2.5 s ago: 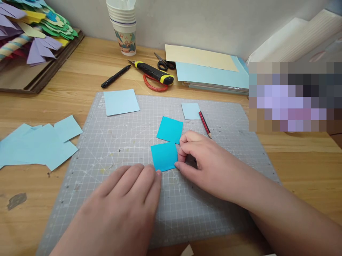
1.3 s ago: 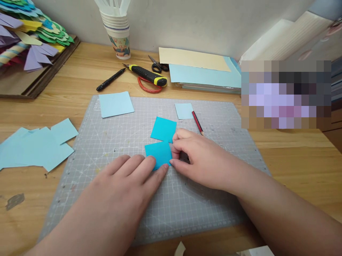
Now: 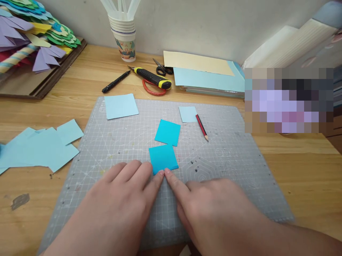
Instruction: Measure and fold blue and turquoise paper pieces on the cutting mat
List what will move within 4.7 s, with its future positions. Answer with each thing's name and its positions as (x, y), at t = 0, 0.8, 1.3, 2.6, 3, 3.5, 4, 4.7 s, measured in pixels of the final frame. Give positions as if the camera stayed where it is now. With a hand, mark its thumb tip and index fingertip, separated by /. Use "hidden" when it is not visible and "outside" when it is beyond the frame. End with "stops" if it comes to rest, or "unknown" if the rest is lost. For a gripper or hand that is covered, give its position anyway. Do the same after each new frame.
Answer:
larger turquoise paper square: (163, 159) (162, 159) (166, 176) (169, 167) (166, 170) (161, 185) (172, 182) (162, 171)
left hand: (138, 203)/(162, 180) (141, 184)/(148, 193) (162, 180)/(170, 175) (151, 173)/(150, 183) (158, 163)/(153, 169) (156, 176)/(161, 181) (141, 173)/(146, 180) (165, 169)/(161, 171)
right hand: (189, 207)/(164, 174) (175, 168)/(176, 167) (174, 181)/(185, 181) (194, 157)/(193, 164) (181, 168)/(181, 174) (172, 181)/(177, 191) (189, 175)/(200, 195) (172, 173)/(174, 170)

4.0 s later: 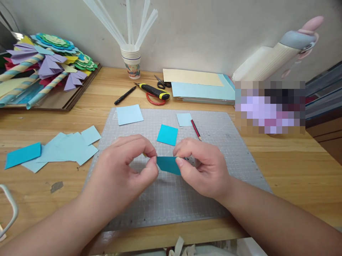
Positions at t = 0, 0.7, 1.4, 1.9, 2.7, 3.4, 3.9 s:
larger turquoise paper square: (169, 164) (163, 158) (160, 151) (160, 157) (161, 163) (163, 165) (163, 168)
left hand: (148, 159)/(151, 164) (164, 157)/(162, 159) (150, 156)/(163, 159) (149, 154)/(162, 156) (162, 151)/(159, 153) (155, 150)/(156, 150) (153, 152)/(153, 154)
right hand: (181, 159)/(187, 170) (170, 160)/(170, 155) (162, 166)/(167, 161) (168, 162)/(174, 162) (166, 154)/(170, 155) (170, 150)/(170, 149) (173, 152)/(174, 154)

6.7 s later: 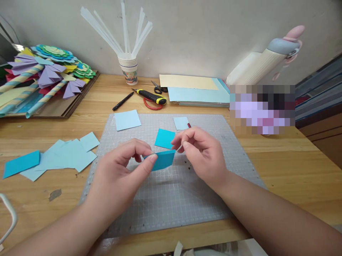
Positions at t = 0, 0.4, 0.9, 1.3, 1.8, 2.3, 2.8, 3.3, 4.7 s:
larger turquoise paper square: (162, 160) (160, 174) (171, 167) (171, 174) (170, 171) (174, 182) (173, 183) (172, 182) (174, 180)
left hand: (153, 156)/(151, 161) (158, 164)/(160, 166) (145, 160)/(145, 163) (159, 162)/(166, 159) (162, 157)/(159, 158) (164, 161)/(159, 173) (166, 163)/(161, 177) stops
right hand: (183, 144)/(182, 149) (167, 168)/(171, 172) (181, 155)/(185, 164) (171, 154)/(176, 159) (165, 157)/(170, 165) (165, 169)/(170, 176) (166, 170)/(172, 178) (165, 168)/(170, 178) (164, 168)/(171, 174)

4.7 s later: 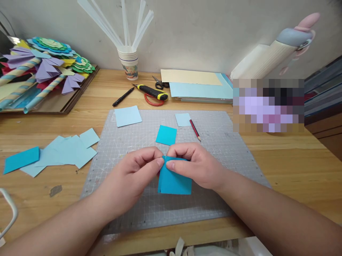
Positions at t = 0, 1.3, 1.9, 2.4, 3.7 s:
larger turquoise paper square: (175, 177) (176, 171) (172, 153) (176, 152) (177, 146)
narrow turquoise paper strip: hidden (162, 167) (157, 152) (161, 154) (159, 147)
left hand: (166, 158)/(160, 174) (167, 155)/(161, 170) (162, 150)/(160, 165) (167, 155)/(167, 170) (165, 153)/(166, 166)
right hand: (165, 165)/(173, 172) (164, 166)/(174, 168) (169, 150)/(171, 150) (164, 156)/(166, 162) (166, 151)/(164, 154)

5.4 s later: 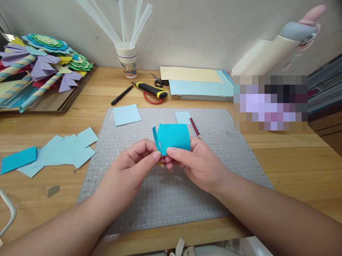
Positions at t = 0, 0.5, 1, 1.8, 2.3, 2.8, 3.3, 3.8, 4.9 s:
larger turquoise paper square: (176, 139) (182, 126) (186, 115) (186, 117) stops
smaller turquoise paper square: hidden hidden hidden (161, 136) (163, 139) (161, 154) stops
narrow turquoise paper strip: (157, 141) (148, 134) (85, 135) stops
left hand: (164, 152)/(166, 161) (150, 141)/(149, 149) (79, 123)/(69, 131) (153, 141)/(149, 137) (157, 146)/(157, 149) (156, 165)/(157, 170) (153, 158)/(155, 162) (156, 162)/(152, 169) (147, 160)/(154, 162)
right hand: (166, 150)/(165, 156) (175, 133)/(174, 140) (189, 120)/(197, 123) (160, 142)/(160, 137) (173, 145)/(172, 151) (169, 164)/(173, 166) (171, 160)/(171, 164) (167, 162)/(169, 164) (160, 162)/(162, 165)

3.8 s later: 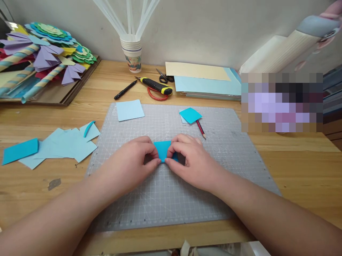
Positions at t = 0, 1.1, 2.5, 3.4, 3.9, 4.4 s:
left hand: (158, 159)/(154, 167) (149, 157)/(156, 160) (132, 188)/(155, 175) (133, 194)/(153, 179) (135, 191)/(161, 172) (137, 187)/(163, 170)
right hand: (170, 160)/(171, 162) (162, 159)/(164, 163) (163, 159)/(165, 162) (175, 158)/(177, 163) (174, 157)/(178, 163) (182, 151)/(182, 156)

